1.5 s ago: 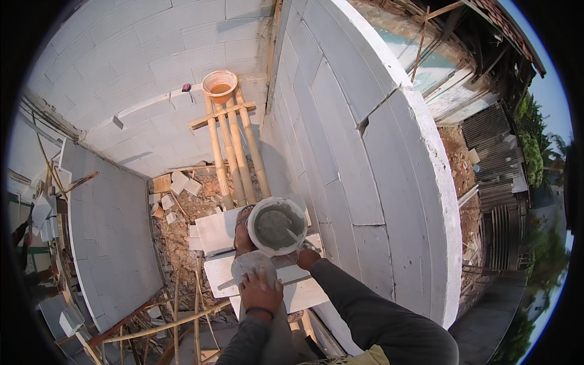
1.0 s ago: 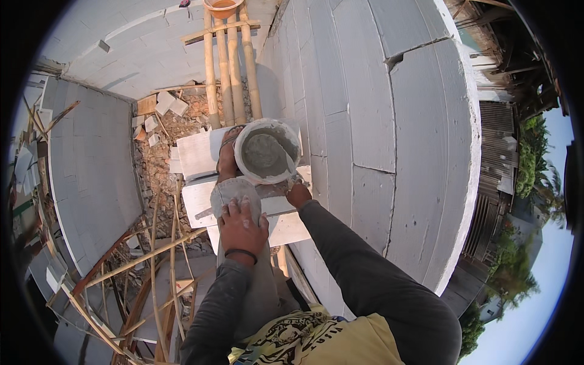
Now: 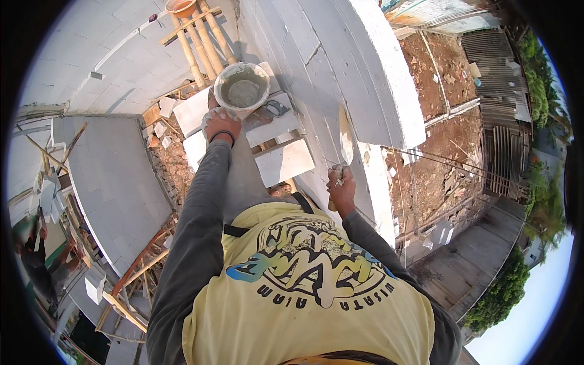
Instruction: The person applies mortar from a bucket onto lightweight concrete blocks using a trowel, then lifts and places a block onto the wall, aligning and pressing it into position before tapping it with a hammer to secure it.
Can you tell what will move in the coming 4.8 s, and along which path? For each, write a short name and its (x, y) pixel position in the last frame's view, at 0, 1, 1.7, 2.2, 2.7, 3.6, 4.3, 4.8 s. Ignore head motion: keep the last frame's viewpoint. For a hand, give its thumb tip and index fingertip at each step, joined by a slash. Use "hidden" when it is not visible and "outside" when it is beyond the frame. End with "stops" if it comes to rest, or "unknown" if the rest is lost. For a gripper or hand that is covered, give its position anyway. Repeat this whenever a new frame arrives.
steel trowel with wooden handle: (344, 160) (363, 167) (367, 173) (329, 89) (293, 51) (298, 7) (268, 120) (257, 103)
left hand: (238, 117)/(223, 109) (419, 113)/(407, 89) (418, 117)/(415, 93) (395, 68)/(389, 39) (223, 105)/(205, 106) (218, 96)/(208, 102) (216, 93)/(206, 98) (210, 107)/(201, 111)
right hand: (330, 170)/(333, 171) (356, 172)/(354, 179) (361, 180)/(358, 184) (330, 125)/(335, 117) (284, 67)/(286, 70) (291, 14)/(291, 17) (272, 142)/(275, 144) (255, 122)/(263, 121)

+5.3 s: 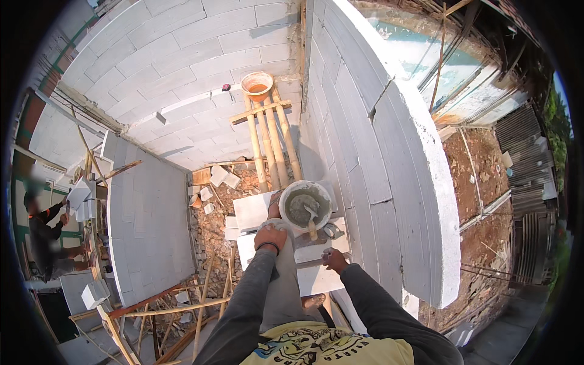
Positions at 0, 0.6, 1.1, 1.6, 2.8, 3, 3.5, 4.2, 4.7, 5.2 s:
left hand: (285, 228)/(272, 225) (286, 239)/(268, 228) (291, 251)/(275, 241) (302, 253)/(288, 241) (291, 267)/(272, 249) (311, 259)/(293, 237) (311, 261)/(286, 243) (313, 263)/(290, 242) (318, 262)/(294, 243) (325, 264)/(302, 247)
right hand: (323, 259)/(323, 255) (345, 322)/(344, 319) (363, 329)/(361, 324) (350, 314)/(349, 305) (352, 314)/(353, 312) (349, 309)/(351, 309) (359, 326)/(362, 324) (356, 312)/(360, 312) (365, 324)/(368, 320) (379, 332)/(381, 328)

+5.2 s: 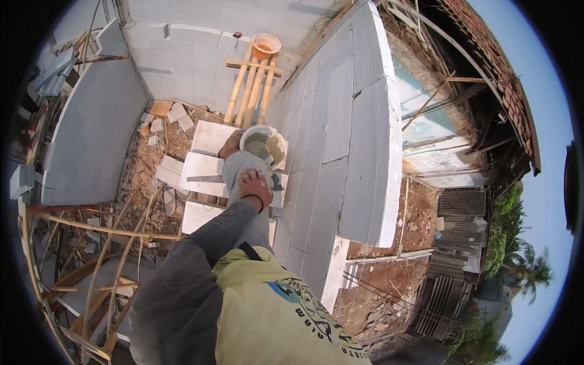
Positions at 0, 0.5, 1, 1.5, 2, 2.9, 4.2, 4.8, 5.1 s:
white-crusted mortar bucket: (263, 147) (263, 147) (263, 147) (263, 147) (263, 147) (263, 147) (265, 155) stops
left hand: (270, 192)/(256, 168) (272, 192)/(259, 168) (261, 181)/(251, 156) (337, 175)/(338, 153) (353, 174)/(356, 154) (255, 151)/(245, 145) (246, 157)/(234, 160) (250, 168)/(246, 168) (254, 166)/(251, 163)
right hand: (294, 295)/(295, 292) (300, 286)/(300, 283) (276, 277)/(275, 273) (257, 271)/(256, 271) (258, 283)/(257, 280) (273, 186)/(275, 184) (252, 285)/(249, 290) (279, 181)/(283, 183) (279, 174)/(285, 176)

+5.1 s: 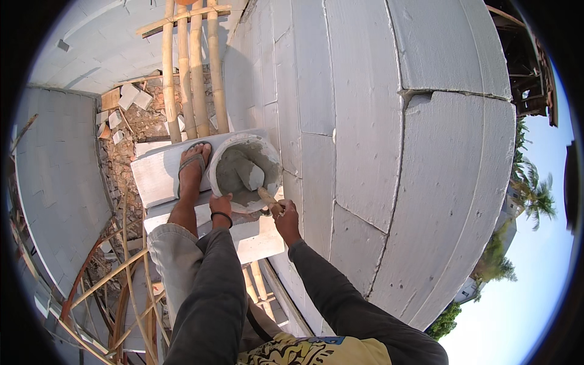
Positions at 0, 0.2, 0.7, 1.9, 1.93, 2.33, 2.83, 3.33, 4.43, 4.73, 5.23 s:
steel trowel with wooden handle: (261, 188) (260, 186) (293, 175) (273, 144) (272, 144) (265, 141) (264, 140) (265, 143) (270, 134) (281, 145) (359, 157)
white-crusted mortar bucket: (245, 172) (254, 164) (264, 153) (255, 123) (254, 122) (238, 117) (246, 112) (242, 117) (250, 116) (252, 115) (252, 111)
left hand: (231, 193)/(225, 185) (236, 187)/(229, 175) (226, 182)/(219, 160) (227, 162)/(216, 141) (226, 161)/(215, 140) (215, 152)/(203, 133) (216, 151)/(208, 131) (215, 151)/(203, 130) (216, 153)/(208, 132) (219, 152)/(211, 130) (217, 143)/(210, 120)
right hand: (271, 206)/(280, 200) (258, 201)/(268, 197) (292, 221)/(307, 205) (266, 170)/(276, 159) (266, 170)/(276, 158) (258, 175)/(269, 158) (263, 159)/(262, 162) (260, 159)/(256, 160) (270, 167)/(278, 149) (277, 177)/(289, 158) (325, 187)/(345, 172)

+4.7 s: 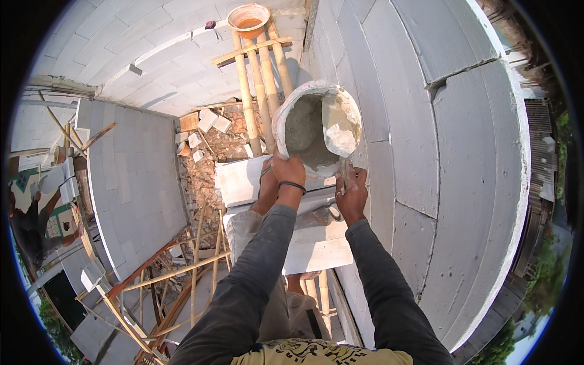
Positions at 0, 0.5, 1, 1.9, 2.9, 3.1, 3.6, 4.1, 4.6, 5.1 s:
steel trowel with wooden handle: (343, 151) (401, 150) (444, 184) (437, 194) (351, 137) (351, 145) (408, 157) (449, 185) (444, 162) (429, 197)
white-crusted mortar bucket: (318, 128) (318, 125) (320, 123) (321, 128) (337, 130) (339, 131) (330, 130) stops
left hand: (293, 156)/(286, 140) (291, 150)/(285, 132) (294, 148)/(288, 131) (295, 150)/(288, 136) (307, 156)/(301, 139) (309, 156)/(302, 138) (302, 156)/(295, 138) stops
right hand: (340, 176)/(349, 160) (375, 175)/(391, 164) (442, 213)/(433, 195) (430, 221)/(423, 203) (346, 163)/(353, 152) (348, 175)/(357, 159) (387, 186)/(399, 169) (445, 216)/(438, 197) (448, 181)/(437, 169) (418, 228)/(414, 212)

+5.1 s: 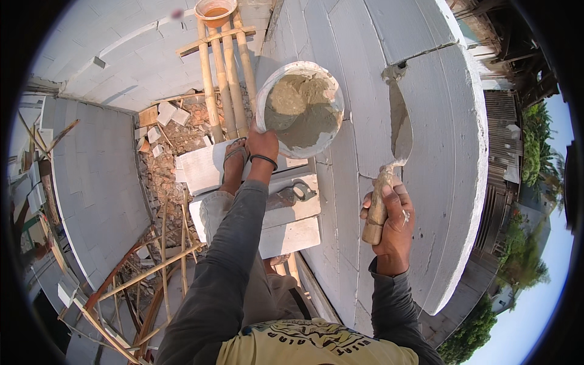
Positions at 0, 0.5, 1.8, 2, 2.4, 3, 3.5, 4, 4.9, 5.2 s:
steel trowel with wooden handle: (395, 161) (326, 161) (315, 158) (305, 164) (352, 148) (388, 132) (393, 133) (405, 135) (395, 129) (406, 115)
white-crusted mortar bucket: (299, 109) (313, 127) (316, 139) (310, 135) (301, 123) (307, 120) stops
left hand: (269, 133)/(264, 116) (279, 140)/(278, 122) (284, 145)/(279, 127) (277, 146)/(275, 130) (277, 140)/(273, 126) (275, 136)/(272, 121) (278, 137)/(274, 123) (278, 136)/(274, 123) (281, 133)/(276, 120) (279, 131)/(271, 117)
right hand: (388, 188)/(382, 176) (334, 190)/(340, 175) (321, 183)/(326, 164) (311, 186)/(318, 169) (339, 171)/(348, 163) (373, 152)/(376, 145) (382, 148)/(382, 142) (390, 154)/(391, 147) (389, 140)/(381, 139) (415, 122)/(404, 121)

